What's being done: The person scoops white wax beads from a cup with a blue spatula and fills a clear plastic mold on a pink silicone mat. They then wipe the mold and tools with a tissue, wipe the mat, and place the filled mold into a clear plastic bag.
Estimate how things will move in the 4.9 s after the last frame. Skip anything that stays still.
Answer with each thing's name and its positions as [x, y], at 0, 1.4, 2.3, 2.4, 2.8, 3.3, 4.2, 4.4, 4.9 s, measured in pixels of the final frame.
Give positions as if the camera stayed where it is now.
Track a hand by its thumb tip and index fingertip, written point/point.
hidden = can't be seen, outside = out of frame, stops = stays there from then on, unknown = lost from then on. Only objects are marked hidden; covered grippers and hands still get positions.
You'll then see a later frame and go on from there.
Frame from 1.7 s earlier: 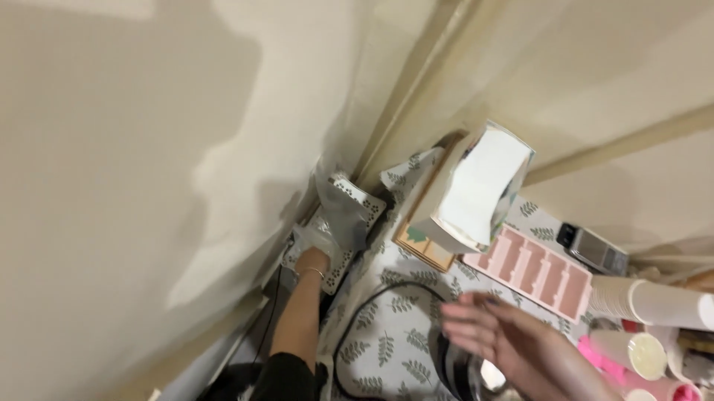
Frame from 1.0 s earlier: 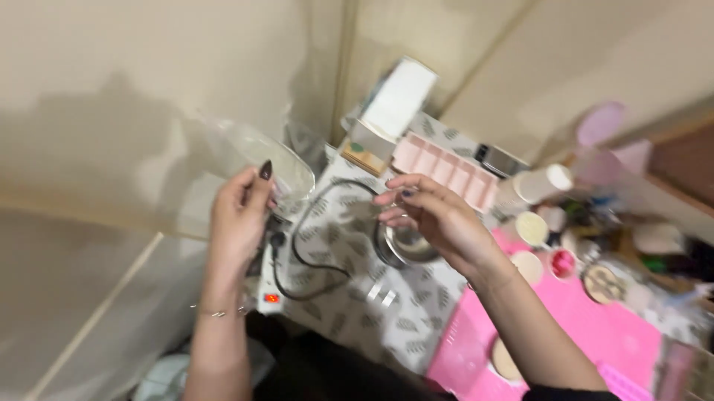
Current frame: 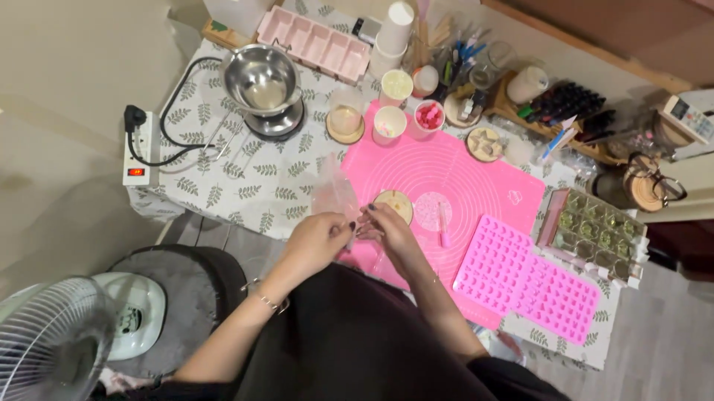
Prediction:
clear plastic zip bag: [334, 200] [330, 225] [336, 213] [331, 213] [300, 216] [342, 189] [339, 191] [348, 170] [353, 181]
plastic-wrapped cream wax block: hidden hidden [336, 220] [332, 216] [298, 217] [312, 192] [332, 193] [346, 176] [349, 191]
left hand: [348, 232]/[343, 236] [327, 204]/[333, 213] [317, 204]/[314, 209] [294, 202]/[291, 211] [211, 198]/[261, 189] [260, 166]/[303, 156] [307, 164]/[300, 137] [336, 192]/[322, 123] [303, 154]/[320, 130]
right hand: [373, 210]/[362, 212] [334, 217]/[331, 223] [354, 207]/[363, 201] [375, 195]/[386, 193] [324, 199]/[329, 191] [420, 166]/[439, 168] [378, 182]/[347, 182] [392, 169]/[347, 158] [392, 197]/[348, 164]

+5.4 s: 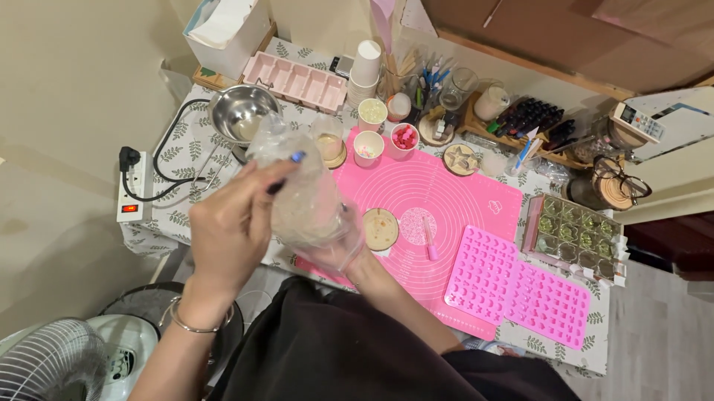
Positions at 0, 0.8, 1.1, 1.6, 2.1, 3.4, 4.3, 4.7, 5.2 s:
clear plastic zip bag: [307, 195] [313, 199] [307, 194] [316, 194] [315, 185] [301, 215] [312, 165] [263, 155] [275, 173]
plastic-wrapped cream wax block: [308, 206] [308, 207] [306, 205] [318, 212] [321, 207] [318, 224] [327, 198] [327, 207] [328, 216]
left hand: [267, 176]/[285, 160] [291, 130]/[309, 135] [269, 118]/[292, 123] [286, 143]/[297, 121] [298, 224]/[311, 202] [249, 135]/[286, 141] [265, 171]/[298, 141] [140, 79]/[202, 88] [258, 167]/[264, 140]
right hand: [335, 191]/[294, 186] [361, 209]/[314, 189] [357, 205]/[316, 183] [350, 200]/[322, 188] [368, 208]/[318, 184] [351, 210]/[332, 199] [358, 210]/[338, 183] [359, 222]/[336, 202] [364, 231]/[338, 211]

